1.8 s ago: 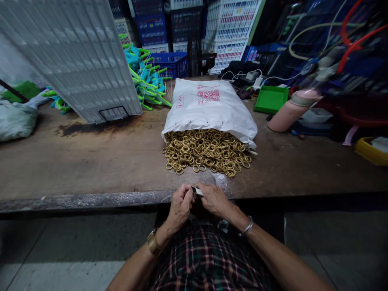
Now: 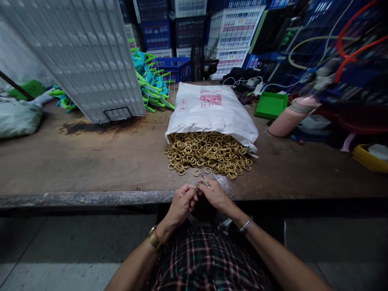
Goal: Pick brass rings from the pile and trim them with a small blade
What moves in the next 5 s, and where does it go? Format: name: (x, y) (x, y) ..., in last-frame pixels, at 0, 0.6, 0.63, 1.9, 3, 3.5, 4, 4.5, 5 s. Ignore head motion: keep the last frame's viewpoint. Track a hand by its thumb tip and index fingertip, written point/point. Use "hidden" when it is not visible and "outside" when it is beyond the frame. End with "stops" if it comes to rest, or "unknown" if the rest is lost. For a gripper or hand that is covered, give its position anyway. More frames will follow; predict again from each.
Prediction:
small white-handled blade: (205, 181) (197, 189) (197, 189) (202, 181) (197, 189) (205, 173) (206, 173) (203, 187) (200, 182)
brass ring: (198, 187) (193, 191) (193, 191) (194, 186) (191, 191) (192, 193) (187, 192) hidden hidden
brass ring: (207, 170) (207, 170) (207, 170) (207, 170) (207, 170) (203, 176) (199, 182) (194, 189) (191, 189)
left hand: (196, 187)/(198, 193) (194, 186)/(193, 194) (194, 186)/(193, 194) (190, 185)/(192, 191) (191, 186)/(192, 195) (191, 188)/(194, 196) (186, 188)/(188, 189) (186, 184)/(187, 189) (191, 186)/(190, 195)
right hand: (199, 183)/(200, 189) (203, 193)/(198, 188) (203, 192)/(199, 187) (195, 183)/(197, 187) (201, 194)/(195, 190) (209, 177)/(207, 173) (207, 175)/(209, 172) (196, 186)/(198, 188) (193, 184)/(196, 196)

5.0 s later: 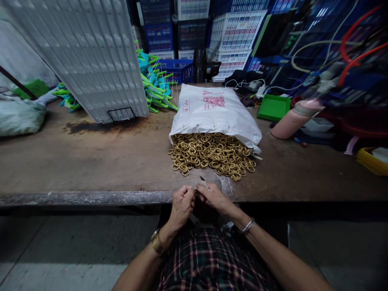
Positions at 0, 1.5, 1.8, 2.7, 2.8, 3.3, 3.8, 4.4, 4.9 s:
small white-handled blade: (204, 183) (200, 187) (193, 174) (204, 176) (204, 181) (203, 183) (203, 182) (199, 191) (195, 178)
handful of brass rings: hidden hidden (179, 203) (184, 197) (184, 197) (186, 194) hidden hidden hidden
brass ring: hidden hidden hidden (194, 182) (193, 185) (195, 185) (196, 190) stops
left hand: (196, 186)/(195, 196) (193, 188)/(197, 195) (182, 185)/(184, 193) (186, 183)/(186, 186) (189, 183)/(189, 185) (197, 188)/(197, 194) (196, 187)/(197, 193) (195, 187)/(194, 194) (193, 190)/(195, 196)
right hand: (197, 185)/(201, 196) (203, 191)/(199, 191) (193, 175)/(193, 173) (198, 178)/(198, 180) (198, 182)/(198, 183) (196, 183)/(199, 189) (197, 182)/(199, 189) (202, 194)/(197, 192) (199, 182)/(196, 178)

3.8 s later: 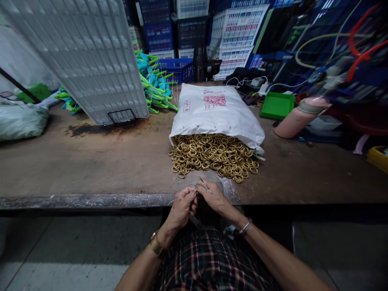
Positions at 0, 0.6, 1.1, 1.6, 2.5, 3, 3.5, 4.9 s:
small white-handled blade: (204, 184) (200, 193) (196, 180) (183, 175) (207, 175) (205, 182) (202, 184) (197, 192)
handful of brass rings: hidden hidden hidden (180, 207) (179, 194) (185, 197) (185, 197) hidden
brass ring: hidden hidden hidden hidden (199, 184) (198, 194) (196, 193) (191, 194)
left hand: (196, 190)/(197, 196) (195, 190)/(195, 197) (193, 193)/(195, 199) (182, 191)/(185, 192) (189, 188)/(188, 184) (196, 193)/(198, 191) (195, 193)/(197, 197) (189, 189)/(190, 196)
right hand: (198, 185)/(199, 192) (203, 196)/(198, 194) (200, 184)/(197, 180) (187, 177)/(183, 174) (198, 180)/(199, 179) (197, 193)/(197, 189) (195, 186)/(197, 195) (198, 195)/(194, 197)

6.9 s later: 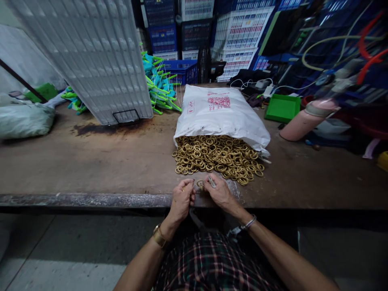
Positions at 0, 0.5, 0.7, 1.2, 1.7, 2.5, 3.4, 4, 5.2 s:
small white-handled blade: (212, 181) (211, 181) (210, 181) (208, 181) (211, 185) (198, 190) (203, 183) (207, 182) (207, 183)
handful of brass rings: hidden hidden hidden hidden hidden (185, 195) (189, 200) (188, 203) (190, 204)
brass ring: (201, 184) (200, 187) (201, 185) (201, 188) (201, 188) (195, 193) (195, 190) (196, 189) (197, 193)
left hand: (194, 181)/(194, 181) (199, 183)/(199, 188) (201, 184)/(201, 190) (203, 187)/(202, 193) (200, 186)/(200, 192) (196, 189)/(194, 196) (192, 185)/(194, 192) (193, 189)/(190, 191) (197, 190)/(197, 193)
right hand: (205, 181)/(206, 185) (203, 183)/(204, 186) (203, 182)/(204, 187) (202, 182)/(204, 189) (205, 183)/(204, 190) (203, 193)/(199, 191) (193, 187)/(196, 196) (199, 184)/(200, 189) (199, 186)/(200, 191)

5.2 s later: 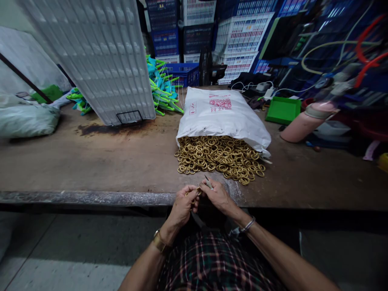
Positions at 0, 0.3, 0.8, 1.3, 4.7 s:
small white-handled blade: (209, 182) (209, 182) (211, 188) (204, 192) (224, 198)
right hand: (201, 185)/(203, 190) (202, 185)/(203, 189) (206, 187)/(208, 193) (207, 196)/(203, 196) (230, 200)/(223, 195)

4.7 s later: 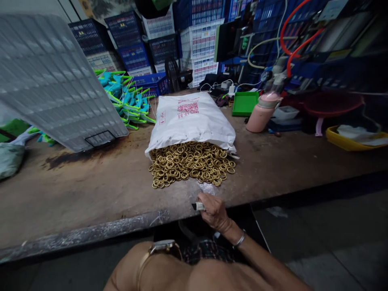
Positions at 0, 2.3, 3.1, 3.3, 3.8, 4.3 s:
small white-handled blade: (199, 206) (229, 164) (201, 165) (197, 163) (204, 149) hidden
pile of brass rings: (191, 164) (187, 164) (186, 168) (186, 169) (185, 171) (188, 174)
right hand: (205, 207)/(198, 203) (225, 165)/(232, 156) (199, 166)/(203, 156) (197, 167)/(199, 155) (202, 151)/(201, 144) (184, 149)/(184, 148)

